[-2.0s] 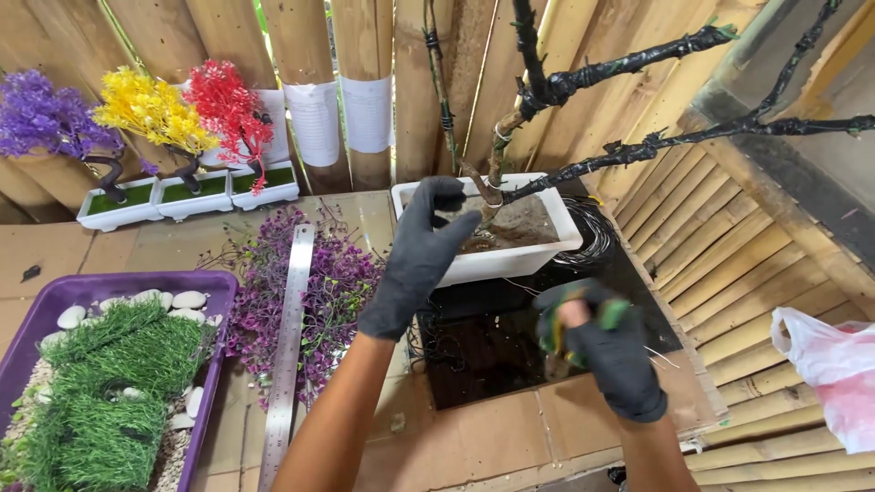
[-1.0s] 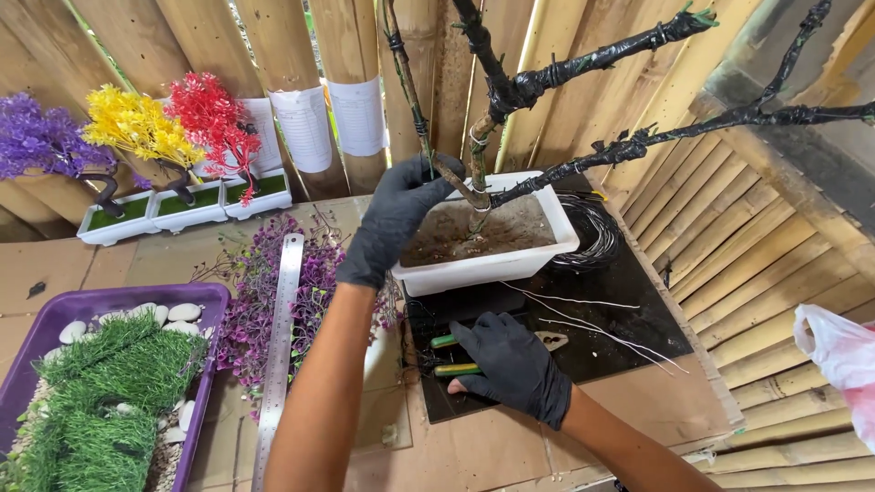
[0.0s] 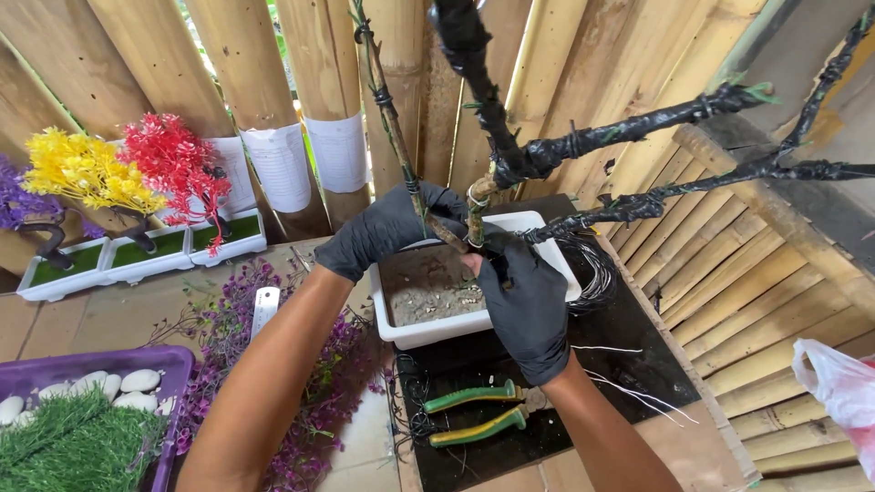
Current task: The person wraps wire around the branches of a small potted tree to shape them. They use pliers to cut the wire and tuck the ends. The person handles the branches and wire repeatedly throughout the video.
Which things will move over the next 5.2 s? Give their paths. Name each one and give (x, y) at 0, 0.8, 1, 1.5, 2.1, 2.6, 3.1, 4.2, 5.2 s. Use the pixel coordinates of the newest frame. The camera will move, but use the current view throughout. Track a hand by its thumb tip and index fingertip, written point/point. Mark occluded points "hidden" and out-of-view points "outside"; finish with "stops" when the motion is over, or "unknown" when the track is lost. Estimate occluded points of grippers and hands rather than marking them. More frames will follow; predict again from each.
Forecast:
green and yellow pliers: (492, 409) (492, 409) (492, 409) (492, 409) (478, 423) outside (498, 398) (500, 335) (532, 301)
short white wire tie: hidden hidden hidden (476, 259) (483, 278) (483, 278) (483, 278) (471, 254) (472, 252)
left hand: (461, 229)/(469, 212) (455, 243)/(458, 211) (456, 244)/(459, 211) (458, 229)/(468, 227) (435, 303)/(428, 301) (511, 427)/(502, 447) (492, 331)/(500, 337) (460, 255)/(450, 224) (468, 256)/(454, 211)
right hand: (471, 251)/(489, 232) (459, 265)/(484, 238) (463, 260)/(485, 235) (484, 397)/(488, 351) (488, 449)/(490, 433) outside (489, 461)/(491, 463) (564, 371)/(552, 401) (609, 295)/(589, 334)

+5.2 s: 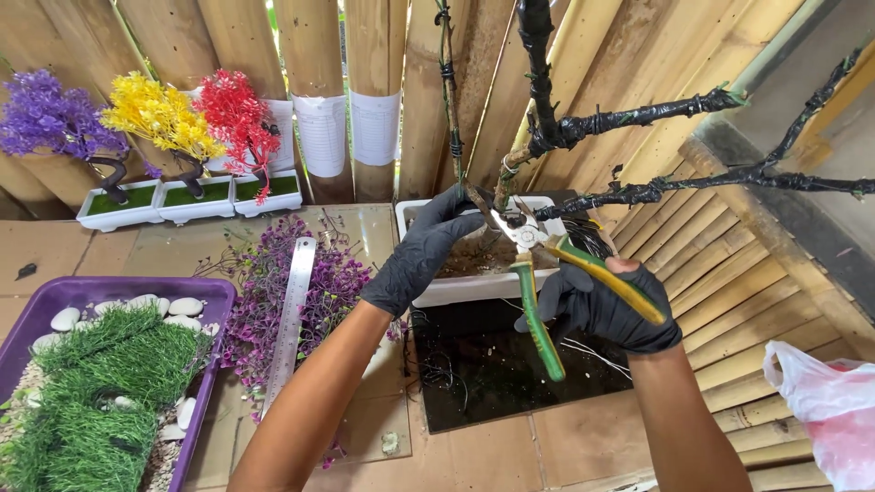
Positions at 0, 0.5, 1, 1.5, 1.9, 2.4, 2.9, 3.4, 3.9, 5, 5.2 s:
green and yellow pliers: (547, 260) (535, 322) (512, 369) (493, 360) (500, 361) stops
short white wire tie: (500, 216) (496, 224) (501, 223) (501, 217) (497, 222) (488, 216) (479, 209) (471, 203) (476, 213) (499, 218) (500, 223)
left hand: (498, 218)/(487, 181) (476, 193)/(492, 185) (487, 189)/(497, 174) (498, 192)/(480, 163) (486, 188)/(470, 177) (484, 218)/(499, 187) (486, 224)/(491, 196) (463, 201)/(473, 189) (487, 218)/(485, 201) (504, 213)/(492, 199) (502, 203)/(491, 190)
right hand: (612, 257)/(592, 289) (563, 359)/(541, 362) (520, 398)/(528, 395) (503, 396)/(510, 371) (511, 264)/(520, 244) (495, 216)/(510, 222) (495, 210)/(511, 225) (496, 212)/(514, 214) (487, 209)/(509, 202) (512, 247)/(525, 230) (508, 320)/(511, 306)

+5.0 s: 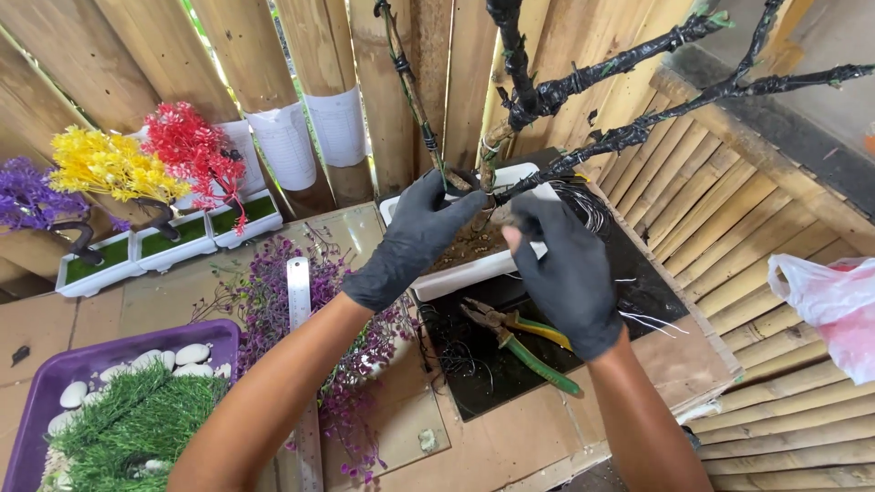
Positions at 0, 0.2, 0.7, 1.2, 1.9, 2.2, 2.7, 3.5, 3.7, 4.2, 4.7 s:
left hand: (490, 196)/(475, 183) (486, 185)/(472, 174) (482, 186)/(478, 190) (486, 195)/(474, 171) (470, 181)/(473, 169) (459, 179)/(470, 176) (465, 184)/(466, 177) (471, 179)/(468, 167) (468, 182)/(468, 171) (470, 188)/(474, 178) (477, 185)/(475, 171)
right hand: (506, 230)/(515, 209) (516, 301)/(517, 287) (513, 351)/(518, 321) (509, 229)/(518, 213) (491, 192)/(502, 197) (486, 190)/(503, 198) (479, 189)/(500, 196) (477, 188)/(503, 165) (481, 194)/(505, 168) (484, 193)/(504, 171) (466, 197)/(498, 175)

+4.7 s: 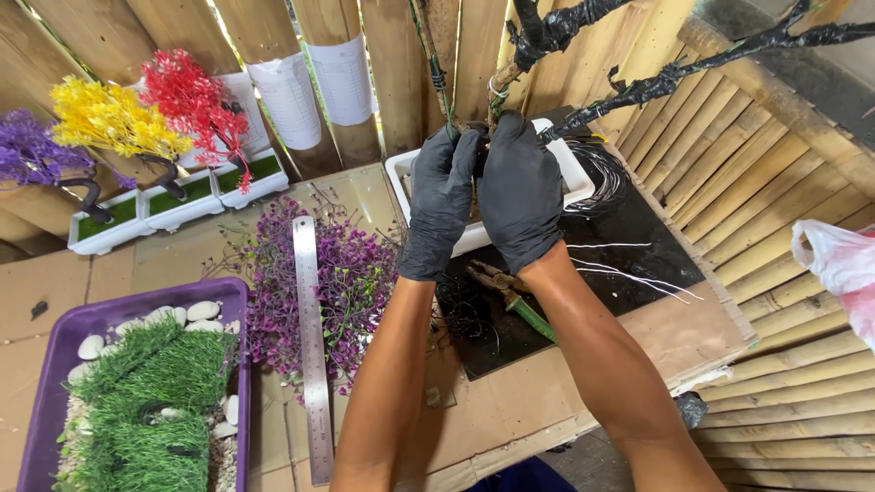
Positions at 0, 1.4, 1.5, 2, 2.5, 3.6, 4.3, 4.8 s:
green and yellow pliers: (517, 295) (526, 298) (530, 298) (557, 251) (549, 223) (556, 202) (560, 190) (555, 201)
left hand: (484, 133)/(483, 119) (479, 153)/(470, 135) (477, 155)/(476, 139) (478, 149)/(466, 128) (486, 154)/(477, 130) (491, 154)/(478, 126) (495, 154)/(485, 130) (494, 150)/(484, 130)
right hand: (474, 151)/(507, 127) (546, 328)/(552, 312) (554, 325)/(562, 320) (613, 278)/(587, 296) (618, 242)/(564, 239) (647, 199)/(589, 239) (655, 171)/(626, 205) (630, 211)/(608, 237)

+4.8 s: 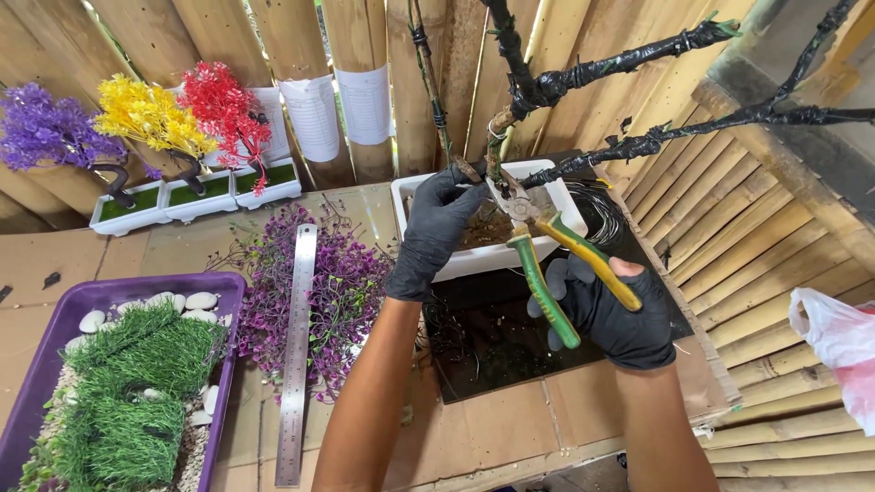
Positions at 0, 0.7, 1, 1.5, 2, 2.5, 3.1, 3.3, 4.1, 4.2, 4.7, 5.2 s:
green and yellow pliers: (544, 241) (542, 338) (524, 339) (516, 327) (553, 347) (532, 327) (504, 326) stops
long white wire piece: (637, 327) (637, 327) (637, 327) (637, 327) (637, 327) (637, 327) (637, 327) (637, 327) (613, 317) (598, 314) (579, 311) (599, 312)
left hand: (492, 186)/(486, 167) (496, 183)/(500, 183) (502, 188)/(500, 179) (505, 186)/(492, 178) (496, 185)/(500, 184) (497, 187)/(495, 183) (508, 191)/(492, 170) (494, 217)/(475, 185) (495, 224)/(471, 222) (492, 220)/(474, 218) (456, 151)/(454, 125) (457, 157)/(457, 153)
right hand: (610, 259)/(587, 281) (567, 387)/(574, 388) (553, 388)/(555, 371) (537, 373)/(541, 342) (606, 387)/(576, 377) (563, 375)/(569, 368) (527, 382)/(529, 353) (593, 296)/(600, 284) (623, 302)/(622, 296) (610, 303)/(610, 296) (610, 304)/(591, 297) (627, 293)/(616, 289)

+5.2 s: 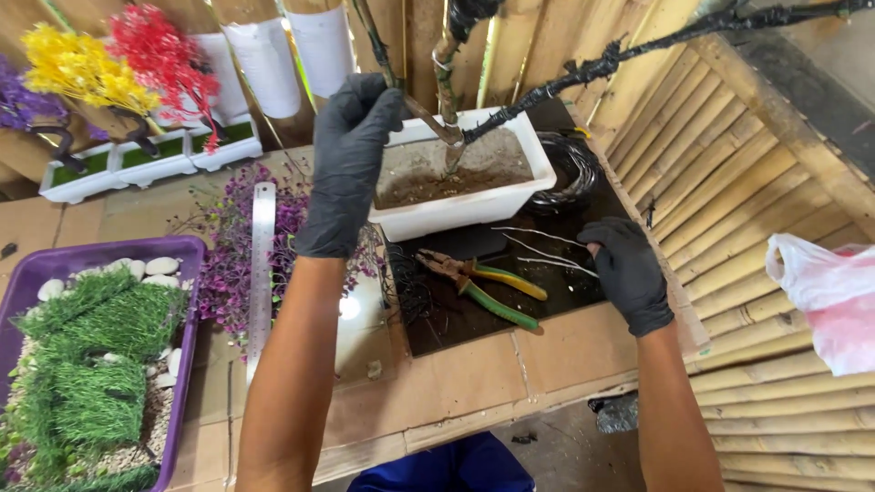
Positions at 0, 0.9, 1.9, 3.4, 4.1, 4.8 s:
long white wire piece: (554, 257) (541, 246) (512, 265) (537, 238) (545, 240) (545, 240)
left hand: (395, 92)/(396, 88) (390, 96)/(389, 111) (451, 270)/(451, 257) (574, 91)/(548, 83) (559, 96)/(552, 67) (556, 92)/(552, 75)
right hand: (594, 241)/(583, 237) (585, 245)/(579, 246) (543, 268)/(547, 262) (583, 245)/(588, 243) (495, 309)/(505, 284) (491, 305)/(504, 284)

